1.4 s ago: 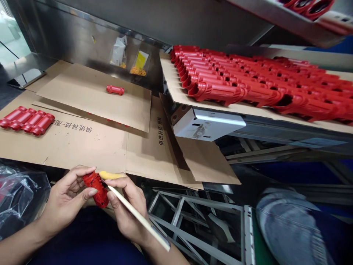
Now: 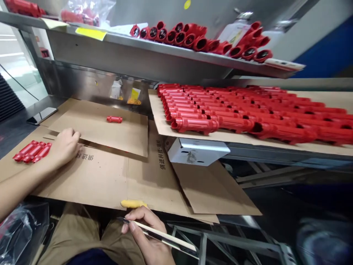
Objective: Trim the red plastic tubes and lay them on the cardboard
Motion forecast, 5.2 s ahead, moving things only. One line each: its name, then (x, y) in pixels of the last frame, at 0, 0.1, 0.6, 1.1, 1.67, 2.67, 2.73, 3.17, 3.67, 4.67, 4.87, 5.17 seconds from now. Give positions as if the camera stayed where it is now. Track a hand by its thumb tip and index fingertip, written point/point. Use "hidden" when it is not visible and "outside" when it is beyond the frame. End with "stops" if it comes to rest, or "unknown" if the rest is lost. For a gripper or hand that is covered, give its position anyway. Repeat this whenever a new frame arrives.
red plastic tube: (69, 175) (68, 171) (60, 155) stops
red plastic tube: (114, 119) (114, 119) (120, 163) (103, 206) (91, 202) (93, 212) (93, 213) (94, 217) (88, 202) (84, 207) (87, 206) (90, 207)
cream-handled trimming knife: (159, 234) (153, 227) (178, 220) (141, 233) (139, 258) outside outside outside outside outside outside (139, 256)
left hand: (82, 141)/(80, 137) (101, 130)/(100, 124) (119, 164)/(120, 163) (94, 199)/(95, 205) (91, 199)/(89, 176) unknown
right hand: (128, 219)/(125, 221) (124, 215)/(122, 217) (149, 200)/(149, 199) (113, 212)/(114, 217) (99, 241)/(100, 235) (90, 261)/(83, 244) (90, 260)/(82, 245) (95, 252)/(89, 248) (104, 247)/(100, 239) (107, 235)/(104, 223) (107, 235)/(102, 224) (111, 227)/(107, 220)

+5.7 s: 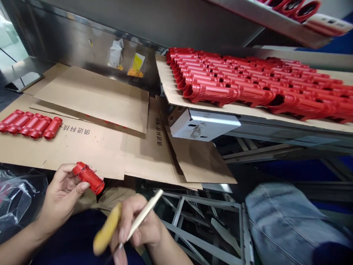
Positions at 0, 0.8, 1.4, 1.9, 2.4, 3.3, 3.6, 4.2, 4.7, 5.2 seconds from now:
red plastic tube: (89, 178) (92, 182) (92, 183) (87, 191) (77, 175) (85, 180) (84, 179) (78, 179) (78, 179) (79, 175)
cream-handled trimming knife: (141, 217) (127, 225) (127, 224) (129, 219) (130, 215) (113, 237) (129, 186) (124, 229) (127, 226) (135, 223)
left hand: (89, 181)/(82, 171) (94, 185)/(90, 181) (94, 185)/(91, 182) (88, 178)/(93, 167) (78, 173)/(82, 160) (85, 173)/(91, 173) (83, 173)/(91, 161) (82, 183)/(72, 165) (84, 184)/(72, 167) (86, 177)/(77, 167)
right hand: (126, 230)/(116, 223) (105, 196)/(100, 188) (104, 195)/(100, 187) unknown

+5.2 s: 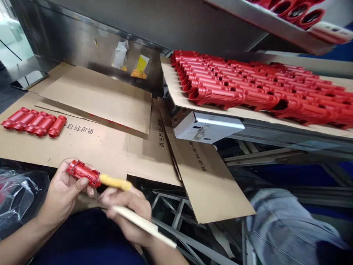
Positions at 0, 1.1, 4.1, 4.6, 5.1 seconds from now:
red plastic tube: (84, 174) (92, 181) (61, 125) stops
cream-handled trimming knife: (141, 222) (149, 206) (142, 141) stops
bunch of red plastic tubes: (30, 121) (30, 121) (44, 198) (2, 209) outside
orange-handled screwdriver: hidden hidden (100, 221) (75, 197) (46, 234)
left hand: (92, 176)/(82, 166) (89, 177)/(92, 166) (31, 213)/(49, 170) unknown
right hand: (106, 212)/(104, 210) (123, 182)/(122, 175) (105, 230)/(110, 227) (75, 208)/(90, 210) (50, 246)/(70, 232)

